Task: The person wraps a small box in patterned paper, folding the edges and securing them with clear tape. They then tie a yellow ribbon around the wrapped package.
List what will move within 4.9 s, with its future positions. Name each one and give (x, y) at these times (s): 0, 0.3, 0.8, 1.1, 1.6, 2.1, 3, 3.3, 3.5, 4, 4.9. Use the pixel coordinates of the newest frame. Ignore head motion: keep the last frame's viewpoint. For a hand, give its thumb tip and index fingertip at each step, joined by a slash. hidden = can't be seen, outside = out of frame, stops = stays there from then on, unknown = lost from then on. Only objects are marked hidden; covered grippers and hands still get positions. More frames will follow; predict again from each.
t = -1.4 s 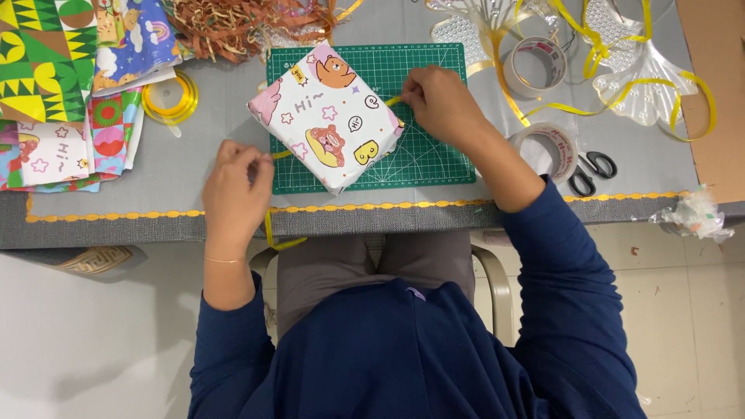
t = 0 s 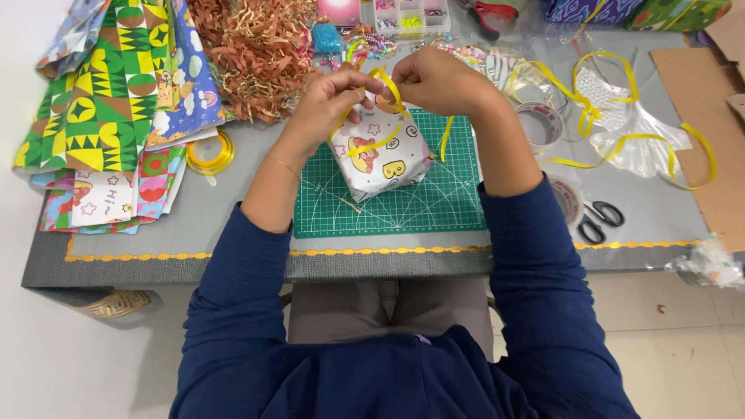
box wrapped in white cartoon paper: (380, 145) (380, 145) (380, 145) (380, 145) (380, 145) (380, 145) (380, 145) (380, 145) (380, 145) (409, 121) (404, 128)
length of yellow ribbon: (385, 91) (384, 78) (392, 66) (363, 86) (358, 78) (361, 86) (474, 152) (346, 145) (345, 144) (344, 151) (320, 162)
left hand: (363, 92)/(380, 91) (387, 96)/(388, 74) (381, 75)/(387, 85) (365, 60)/(384, 88) (358, 54)/(383, 81) (358, 53)/(375, 79) (327, 94)/(321, 85) (309, 124)/(292, 111) (301, 100)/(294, 114) (294, 95)/(297, 118) (285, 99)/(294, 120)
right hand: (378, 93)/(405, 108) (375, 74)/(397, 96) (409, 55)/(360, 50) (422, 29)/outside (378, 64)/(371, 73) (385, 107)/(385, 104) (540, 126)/(524, 150) (573, 161)/(555, 188) (523, 150)/(553, 126) (403, 186)/(457, 116) (440, 167)/(426, 104)

